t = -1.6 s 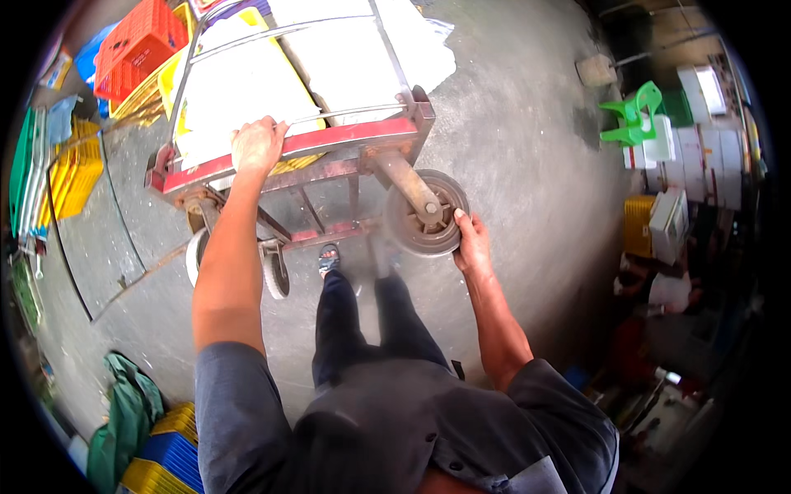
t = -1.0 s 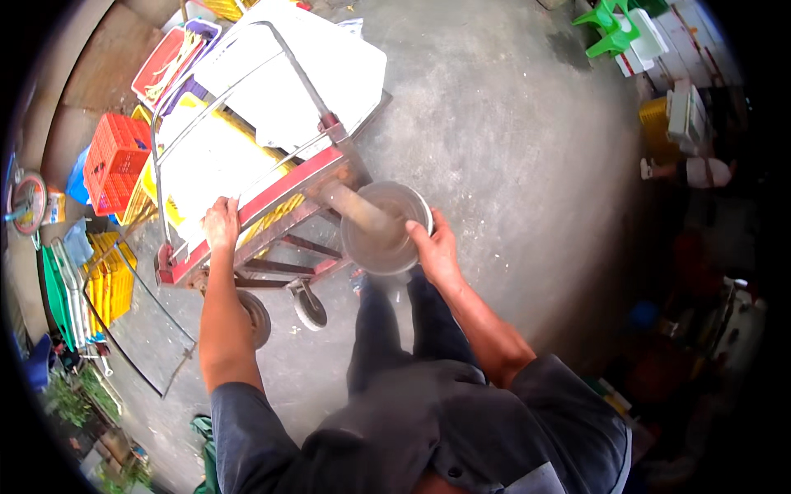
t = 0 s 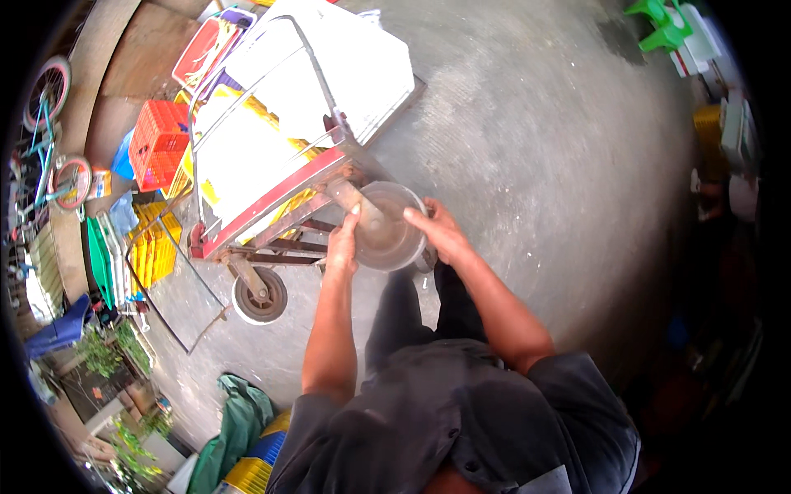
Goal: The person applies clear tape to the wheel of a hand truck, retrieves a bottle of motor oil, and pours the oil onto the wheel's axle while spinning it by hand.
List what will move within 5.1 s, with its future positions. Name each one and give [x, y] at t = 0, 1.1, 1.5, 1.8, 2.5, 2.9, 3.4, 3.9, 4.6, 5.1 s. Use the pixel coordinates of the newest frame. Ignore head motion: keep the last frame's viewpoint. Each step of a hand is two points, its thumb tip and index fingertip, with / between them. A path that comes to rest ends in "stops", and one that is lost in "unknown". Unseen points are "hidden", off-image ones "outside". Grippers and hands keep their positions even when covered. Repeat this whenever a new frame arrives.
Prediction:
grey swivel caster wheel: [387, 226] [438, 200] [429, 211] [421, 220] [441, 213] [456, 200] [454, 202] [393, 226] outside outside
left hand: [355, 208]/[360, 216] [384, 220]/[392, 209] [376, 225]/[388, 217] [373, 232]/[385, 222] [389, 228]/[391, 218] [392, 221]/[403, 212] [387, 220]/[400, 207] [367, 236]/[378, 224] [423, 293]/[425, 293] [443, 154]/[446, 161]
right hand: [407, 213]/[419, 205] [405, 163]/[425, 176] [409, 173]/[434, 180] [404, 181]/[427, 185] [416, 175]/[431, 188] [415, 169]/[440, 177] [419, 170]/[446, 169] [393, 180]/[407, 173] unknown

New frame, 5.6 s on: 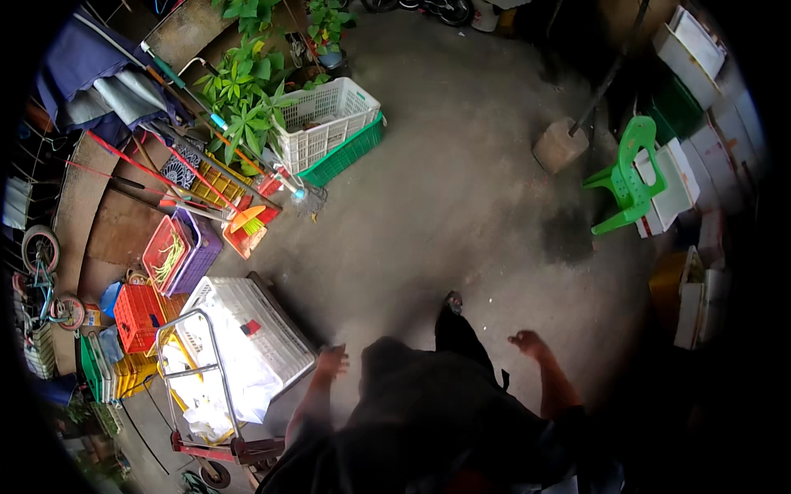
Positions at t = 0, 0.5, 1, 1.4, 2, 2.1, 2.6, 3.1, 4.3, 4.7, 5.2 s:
left hand: [342, 345]/[344, 352] [378, 303]/[383, 311] [370, 163]/[374, 175] [382, 171]/[387, 180] [375, 100]/[378, 107] [362, 79]/[367, 84] [436, 20]/[437, 30] [447, 33]/[449, 41] [451, 147]/[453, 149] [366, 238]/[371, 236] [328, 246]/[331, 242]
right hand: [508, 340]/[514, 335] [507, 288]/[507, 294] [524, 206]/[527, 211] [518, 138]/[519, 139] [467, 51]/[468, 57] [463, 50]/[466, 56] [439, 18]/[438, 22] [418, 25]/[419, 29] [310, 132]/[313, 133] [283, 152]/[287, 151] [211, 223]/[216, 220]

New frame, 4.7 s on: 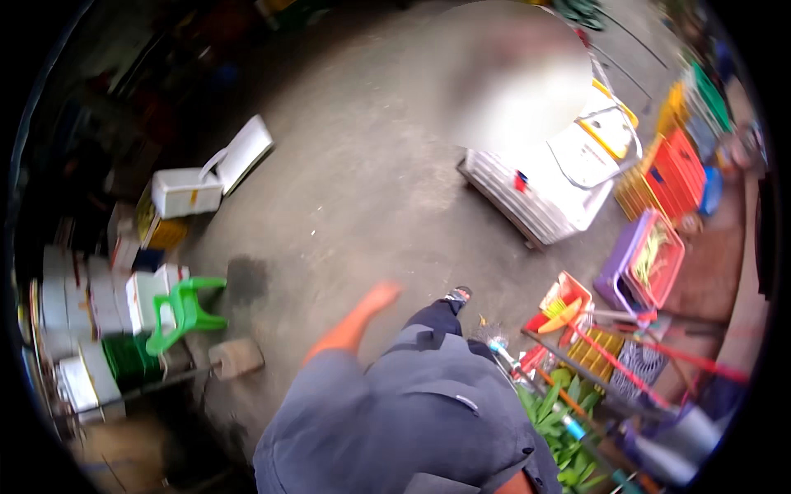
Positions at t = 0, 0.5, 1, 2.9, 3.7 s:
left hand: [395, 293]/[392, 297] [436, 288]/[435, 292] [451, 308]/[451, 313] [676, 163]/[674, 148] [673, 169]/[674, 149]
right hand: [502, 398]/[499, 399] [586, 309]/[581, 313] [612, 302]/[607, 306] [693, 226]/[690, 229] [688, 245]/[688, 250]

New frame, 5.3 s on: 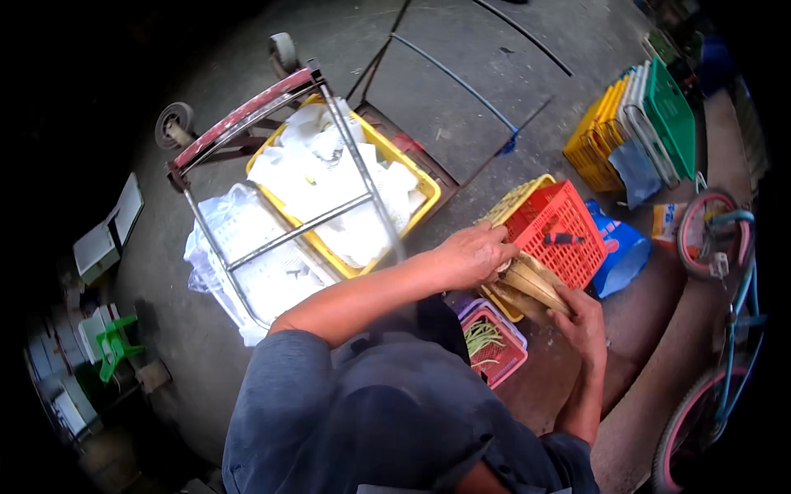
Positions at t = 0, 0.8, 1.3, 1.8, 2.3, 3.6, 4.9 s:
gold motor oil bottle: [531, 284] [308, 296] [244, 342] [236, 352] [214, 356] [146, 345] [112, 258]
gold oil bottle cap: [502, 263] [271, 301] [217, 349] [223, 366] [202, 367] [144, 349] [108, 286]
left hand: [491, 276]/[514, 250] [286, 309]/[263, 288] [221, 347]/[220, 354] [229, 364]/[222, 369] [208, 369]/[200, 368] [144, 347]/[146, 354] [106, 293]/[108, 278]
right hand: [553, 315]/[559, 289] [338, 301]/[322, 280] [249, 336]/[235, 322] [239, 348]/[227, 339] [215, 355]/[205, 345] [151, 343]/[145, 335] [125, 275]/[116, 264]

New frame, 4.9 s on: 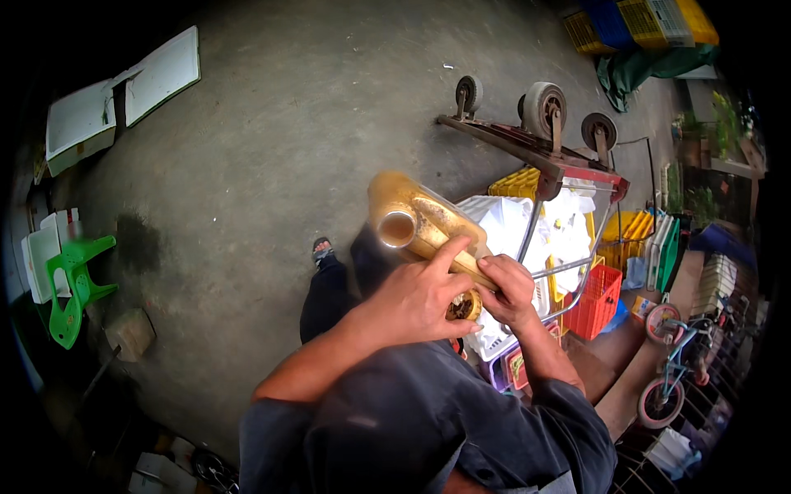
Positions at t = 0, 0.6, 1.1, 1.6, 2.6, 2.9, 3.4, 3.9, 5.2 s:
gold motor oil bottle: [428, 230] [604, 180] [598, 223] [610, 198] [613, 171] [613, 167] [618, 170] [615, 168] [639, 187]
gold oil bottle cap: [462, 306] [643, 222] [629, 114] [426, 85] [405, 79] [401, 79] hidden hidden [636, 123]
left hand: [471, 324]/[464, 288] [560, 287]/[574, 243] [538, 178]/[549, 161] [388, 106]/[378, 108] [367, 102]/[356, 107] [365, 102]/[354, 107] [344, 113]/[333, 119] [338, 114]/[327, 120] [597, 146]/[601, 133]
right hand: [476, 280]/[484, 260] [550, 275]/[580, 240] [600, 270]/[602, 274] [602, 229]/[610, 235] [596, 204]/[608, 209] [596, 200]/[609, 209] [594, 200]/[608, 208] [594, 197]/[607, 208] [612, 257]/[616, 267]

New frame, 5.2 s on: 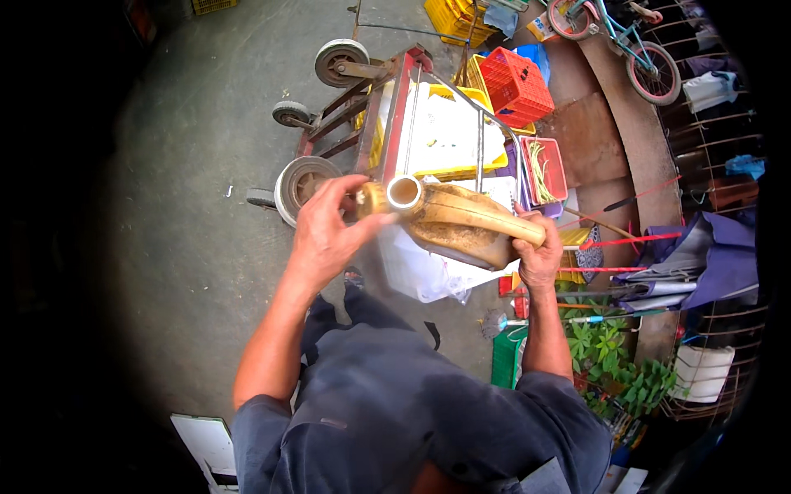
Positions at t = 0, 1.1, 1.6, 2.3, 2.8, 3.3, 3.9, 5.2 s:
grey swivel caster wheel: [305, 189] [309, 193] [296, 206] [304, 205] [307, 207] stops
gold motor oil bottle: [462, 224] [498, 205] [454, 117] [447, 122] stops
gold oil bottle cap: [370, 199] [496, 135] [468, 80] [472, 91] stops
left hand: [381, 220]/[360, 185] [294, 208]/[272, 186] [264, 219]/[242, 214] [288, 189]/[266, 190] [296, 187]/[278, 189] [300, 185]/[283, 186] stops
right hand: [511, 241]/[522, 224] [547, 228]/[550, 221] [465, 141]/[472, 146] [476, 162]/[481, 163] [333, 240]/[329, 240] [328, 220]/[319, 217] [327, 224]/[317, 222] [325, 226]/[319, 224]

